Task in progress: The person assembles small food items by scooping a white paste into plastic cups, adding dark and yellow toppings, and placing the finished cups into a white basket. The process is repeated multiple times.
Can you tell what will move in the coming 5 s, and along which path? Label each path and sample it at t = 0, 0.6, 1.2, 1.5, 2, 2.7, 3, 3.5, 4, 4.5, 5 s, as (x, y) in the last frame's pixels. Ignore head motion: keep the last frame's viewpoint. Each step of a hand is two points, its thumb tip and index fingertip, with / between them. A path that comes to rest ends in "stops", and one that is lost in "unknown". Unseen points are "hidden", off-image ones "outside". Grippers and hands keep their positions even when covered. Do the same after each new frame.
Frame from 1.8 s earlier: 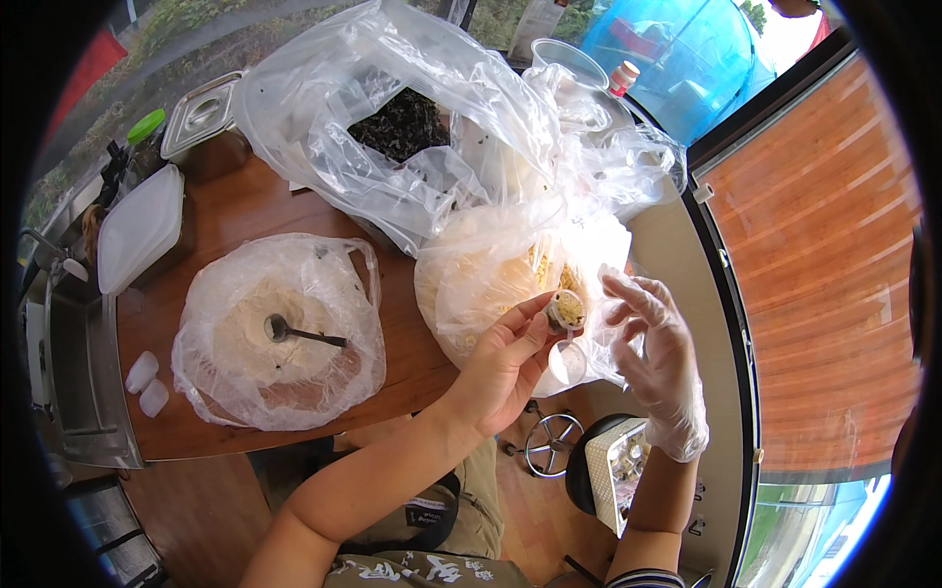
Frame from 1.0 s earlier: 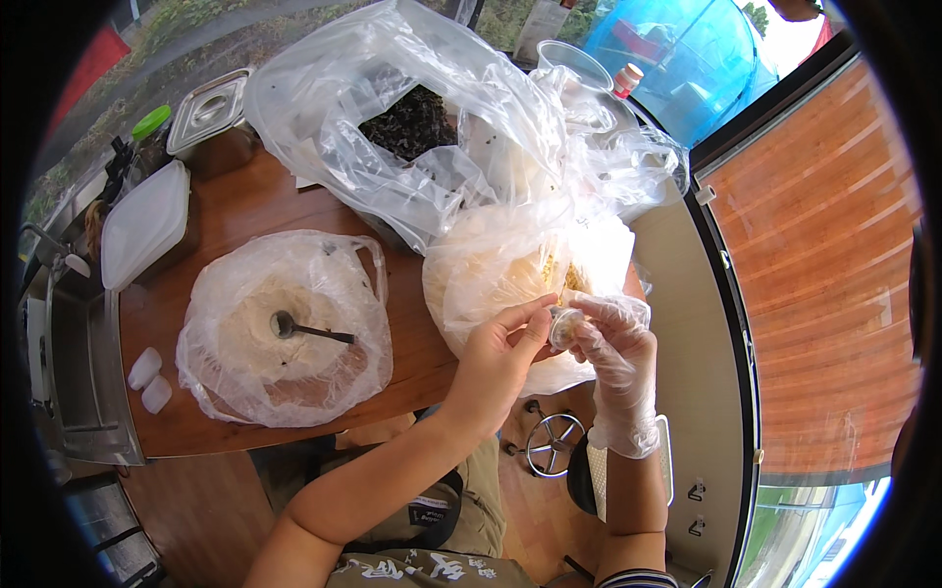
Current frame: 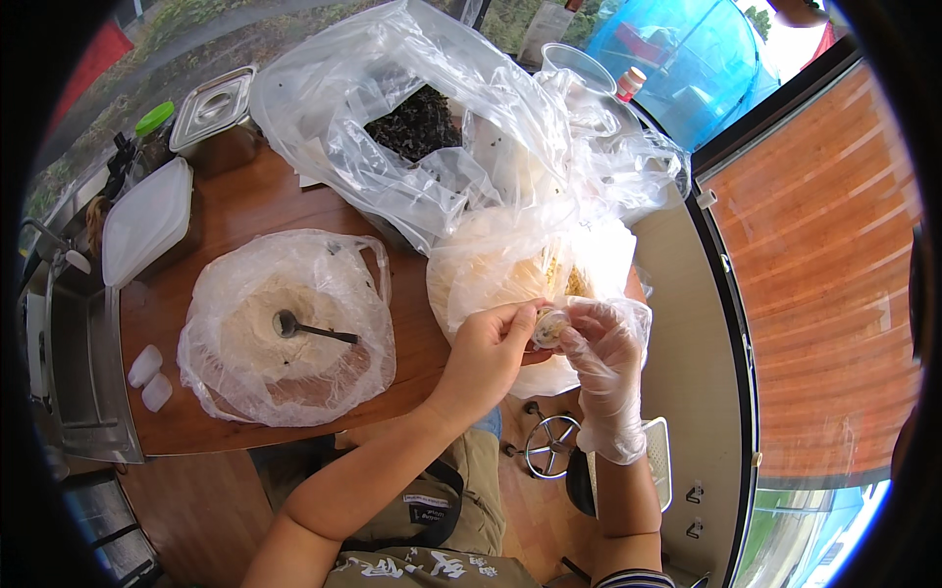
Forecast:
small clear lidded cup: (551, 328) (549, 323) (518, 362) (573, 422) hidden hidden hidden hidden hidden hidden hidden
small clear lidded cup: hidden hidden hidden hidden hidden hidden hidden (168, 367) (260, 426) (267, 397) (266, 358)
stack of clear plastic cups: (150, 378) (150, 378) (150, 378) (150, 378) (150, 378) (170, 356) (175, 362) (156, 365) stops
left hand: (534, 308)/(554, 308) (542, 329)/(543, 298) (515, 366)/(527, 339) (492, 421)/(496, 379) (246, 404)/(249, 390) (164, 352)/(163, 338) (169, 353)/(169, 340) (160, 383)/(153, 358) (268, 445)/(258, 399) (260, 406)/(265, 373) (252, 364)/(263, 340)
right hand: (563, 329)/(563, 308) (555, 328)/(566, 302) (516, 364)/(519, 338) (586, 443)/(578, 423) (478, 431)/(474, 417) (174, 351)/(178, 349) (181, 352)/(183, 346) (180, 386)/(172, 379) (337, 338)/(347, 320) (330, 337)/(334, 326) (337, 337)/(342, 335)

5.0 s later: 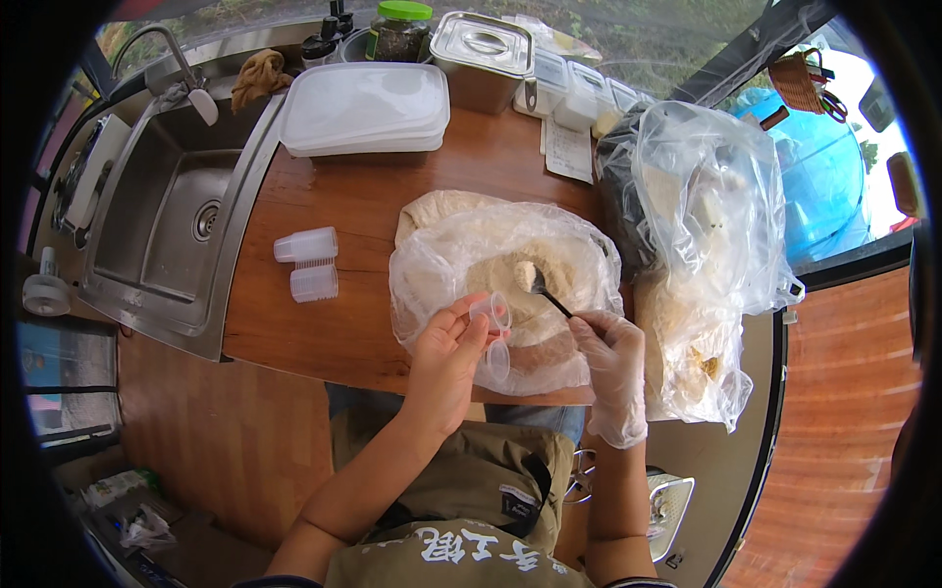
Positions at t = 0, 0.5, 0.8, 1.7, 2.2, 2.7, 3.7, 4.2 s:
small clear lidded cup: (492, 313) (515, 289) (511, 299) (651, 279) (685, 229) (682, 230) (694, 294) (706, 365)
left hand: (483, 315)/(484, 293) (494, 295)/(510, 272) (484, 303)/(506, 281) (642, 282)/(645, 263) (686, 232)/(673, 219) (681, 235)/(674, 218) (681, 290)/(685, 273) (699, 361)/(701, 351)
right hand: (572, 321)/(569, 321) (605, 332)/(606, 314) (622, 286)/(630, 265) (675, 192)/(672, 190) (719, 204)/(718, 196) (693, 235)/(688, 223) (746, 340)/(743, 330) (699, 366)/(702, 360)

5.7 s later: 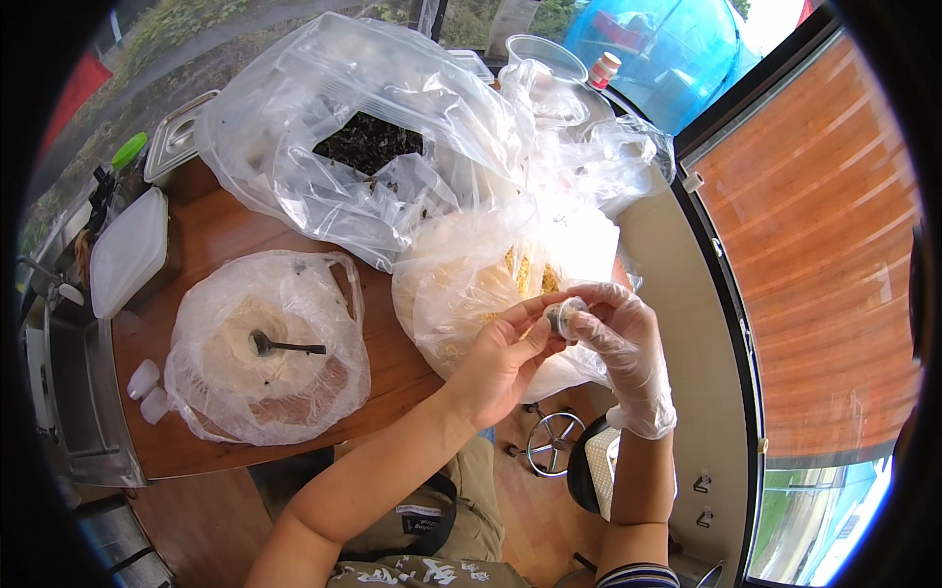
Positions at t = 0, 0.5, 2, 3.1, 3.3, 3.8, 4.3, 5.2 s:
small clear lidded cup: hidden hidden hidden (191, 441) (229, 443) (249, 420) (245, 382) (251, 338)
black spoon: (283, 345) (283, 345) (283, 345) (283, 345) (302, 337) (292, 343) (299, 332) (278, 351)
stack of clear plastic cups: (149, 391) (149, 391) (162, 379) (143, 410) stops
left hand: (547, 318)/(567, 294) (545, 313)/(547, 294) (159, 370)/(150, 351) (191, 456)/(189, 418) (226, 456)/(223, 421) (246, 430)/(247, 396) (235, 388)/(244, 365) (224, 347)/(258, 327)
right hand: (573, 313)/(569, 295) (556, 312)/(547, 297) (197, 418)/(186, 395) (244, 399)/(244, 389) (326, 344)/(327, 331) (309, 354)/(315, 345) (324, 348)/(330, 341) (388, 155)/(393, 140)

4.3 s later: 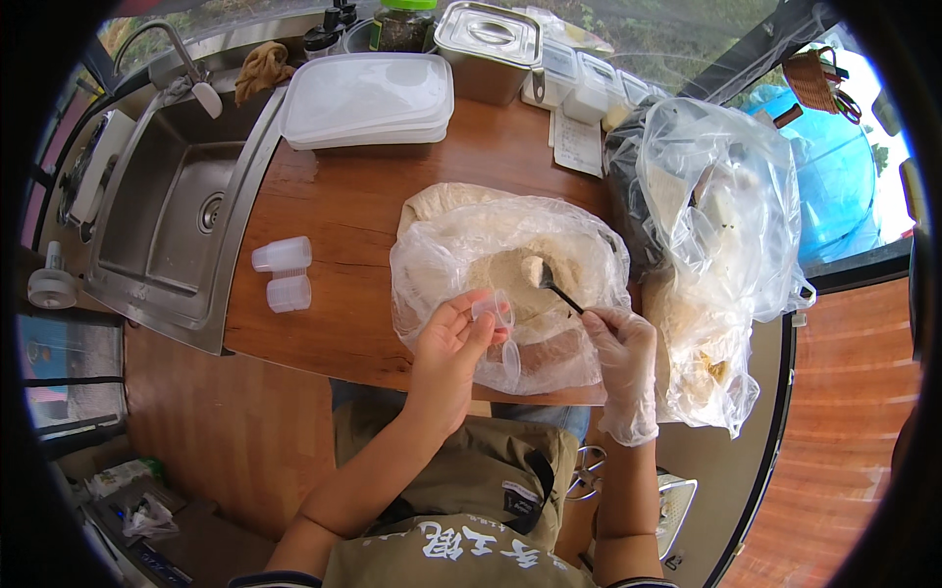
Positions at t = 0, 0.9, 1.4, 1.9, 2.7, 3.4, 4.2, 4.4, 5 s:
small clear lidded cup: (493, 312) (569, 284) (708, 266) (699, 218) (711, 218) (728, 342) (722, 375) (722, 374) (733, 366)
left hand: (490, 315)/(489, 293) (544, 279)/(567, 276) (706, 256)/(703, 253) (702, 215)/(690, 207) (706, 216)/(708, 205) (719, 337)/(727, 329) (718, 373)/(719, 363) (720, 371)/(721, 357) (728, 369)/(729, 354)
right hand: (583, 318)/(585, 314) (699, 207)/(701, 195) (663, 214)/(665, 204) (730, 195)/(733, 187) (729, 213)/(726, 198) (710, 370)/(713, 360) (745, 368)/(744, 364) (742, 378)/(744, 365) (736, 407)/(757, 358)

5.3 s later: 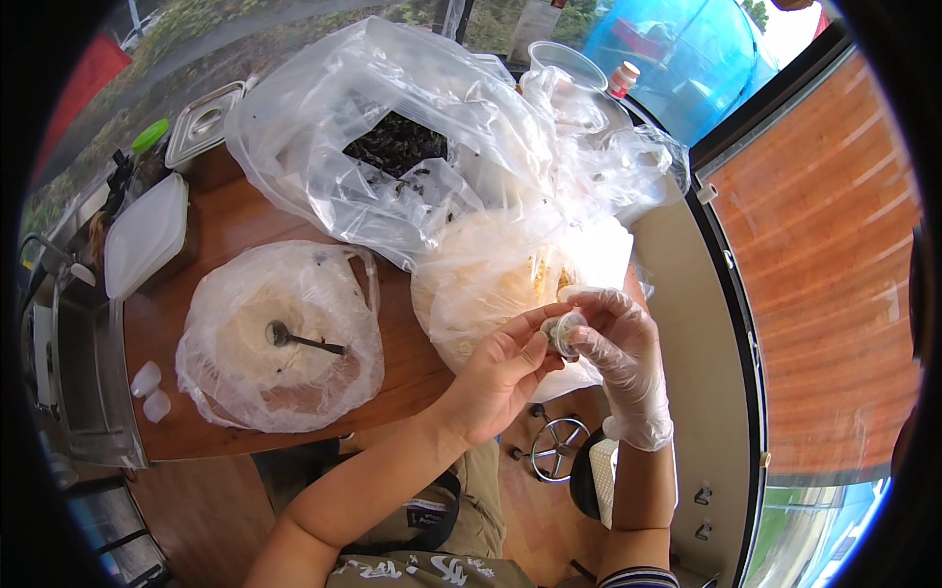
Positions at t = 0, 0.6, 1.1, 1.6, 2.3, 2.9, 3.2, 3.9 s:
small clear lidded cup: (565, 334) (533, 336) hidden hidden hidden hidden hidden hidden
stack of clear plastic cups: (150, 391) (150, 391) (150, 391) (150, 391) (178, 371) (188, 374) (183, 381) (159, 385)
left hand: (544, 331)/(567, 304) (532, 339)/(531, 315) (398, 400)/(409, 387) (146, 376)/(139, 359) (172, 364)/(171, 349) (176, 363)/(177, 352) (176, 362)/(179, 352) (196, 430)/(193, 392)
right hand: (569, 329)/(569, 302) (535, 333)/(532, 321) (680, 447)/(696, 436) (209, 422)/(203, 407) (183, 355)/(184, 361) (194, 357)/(197, 358) (185, 365)/(187, 360) (223, 429)/(202, 414)

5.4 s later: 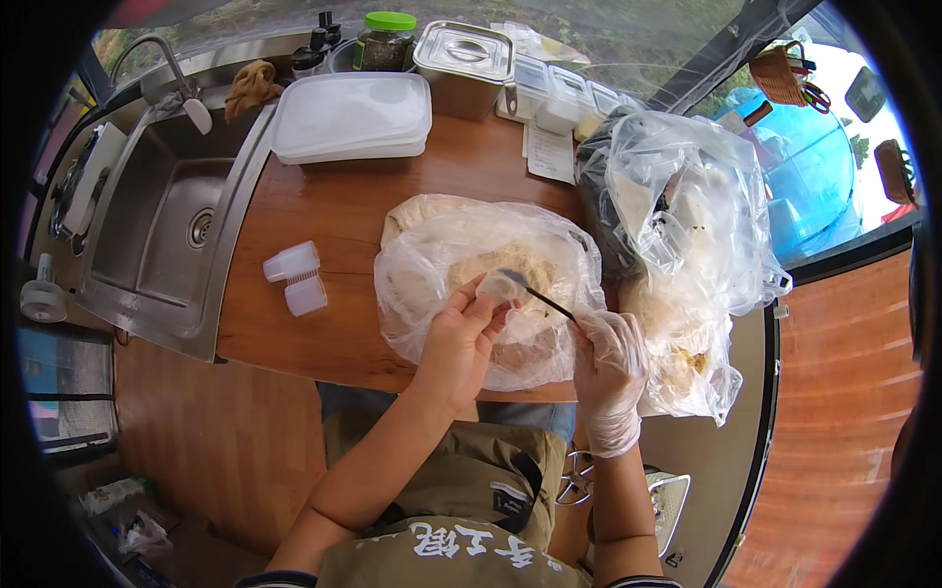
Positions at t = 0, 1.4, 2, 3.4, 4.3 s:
small clear lidded cup: (502, 290) (680, 221) (660, 221) (667, 230) (700, 318)
black spoon: (540, 295) (509, 297) stops
left hand: (486, 293)/(493, 275) (680, 221)/(677, 214) (667, 223)/(663, 213) (656, 233)/(662, 216) (694, 326)/(693, 303)
right hand: (581, 323)/(585, 319) (710, 189)/(712, 173) (681, 188)/(683, 166) (667, 184)/(665, 167) (759, 323)/(749, 317)

